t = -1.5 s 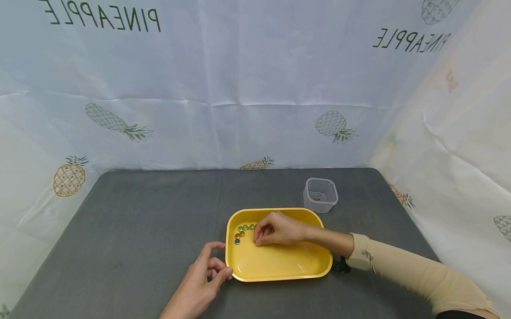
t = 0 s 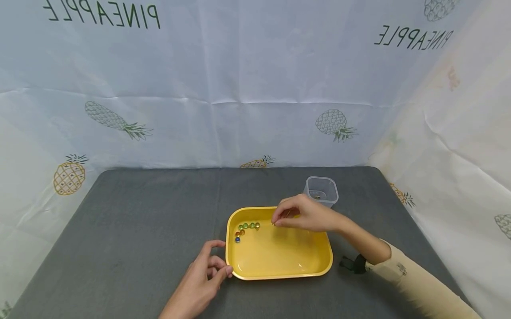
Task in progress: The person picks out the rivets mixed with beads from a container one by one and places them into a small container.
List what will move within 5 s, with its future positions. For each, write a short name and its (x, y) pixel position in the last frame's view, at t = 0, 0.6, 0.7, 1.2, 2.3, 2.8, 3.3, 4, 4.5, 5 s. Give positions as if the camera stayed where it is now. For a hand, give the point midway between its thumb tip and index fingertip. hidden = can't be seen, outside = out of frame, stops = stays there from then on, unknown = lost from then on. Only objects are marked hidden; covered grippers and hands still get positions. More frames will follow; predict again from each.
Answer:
small metal rivet: (274, 224) (290, 200) (294, 195) (304, 184) (317, 181) (317, 182) (316, 183) (314, 185) stops
right hand: (275, 229) (294, 204) (298, 199) (309, 188) (321, 182) (320, 183) (320, 184) (317, 186) stops

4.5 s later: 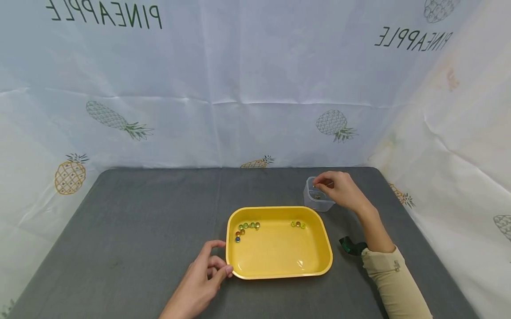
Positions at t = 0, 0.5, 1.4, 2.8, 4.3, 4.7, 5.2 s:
right hand: (317, 187) (317, 187) (316, 187) (291, 195) (261, 235) stops

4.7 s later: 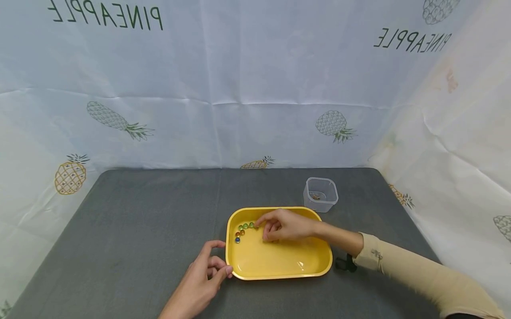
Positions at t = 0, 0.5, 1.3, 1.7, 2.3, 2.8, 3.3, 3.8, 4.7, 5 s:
right hand: (259, 237) (259, 237) (262, 239) (261, 242) (259, 247) (262, 246) (261, 247) (260, 242) stops

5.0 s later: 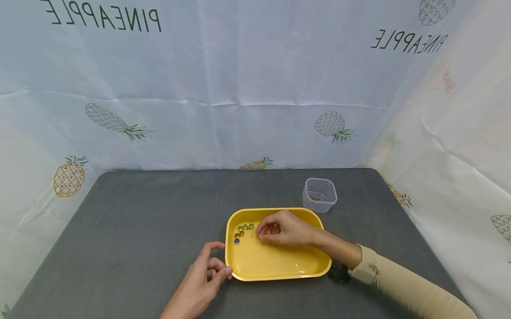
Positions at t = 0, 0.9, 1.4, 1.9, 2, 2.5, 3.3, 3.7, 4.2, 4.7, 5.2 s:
small metal rivet: (259, 237) (259, 232) (267, 223) (278, 209) (281, 206) (298, 194) (318, 188) (316, 190) hidden hidden hidden
right hand: (258, 242) (259, 239) (266, 229) (279, 212) (282, 209) (300, 197) (319, 189) (317, 191) stops

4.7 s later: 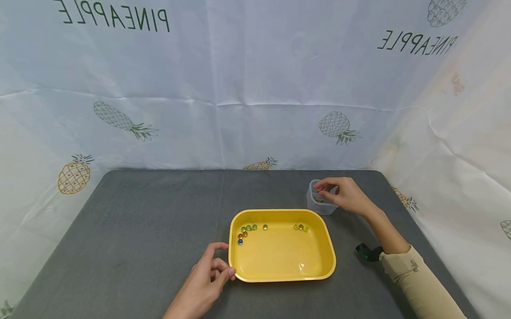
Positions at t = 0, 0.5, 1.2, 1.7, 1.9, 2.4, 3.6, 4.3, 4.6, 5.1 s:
right hand: (319, 193) (319, 192) (316, 190) (308, 193) (303, 195) (288, 203) (261, 228) (258, 237) (256, 239) (255, 241)

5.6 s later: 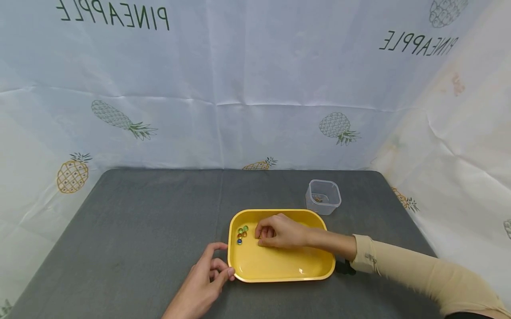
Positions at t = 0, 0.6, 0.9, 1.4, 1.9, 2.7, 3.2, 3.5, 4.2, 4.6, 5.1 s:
small metal rivet: hidden hidden (259, 242) (263, 231) (271, 218) (277, 208) (281, 205) (282, 204) (283, 202) (288, 199) (298, 191)
right hand: (257, 244) (258, 246) (259, 245) (264, 236) (271, 224) (278, 213) (282, 208) (284, 208) (286, 206) (289, 204) (300, 195)

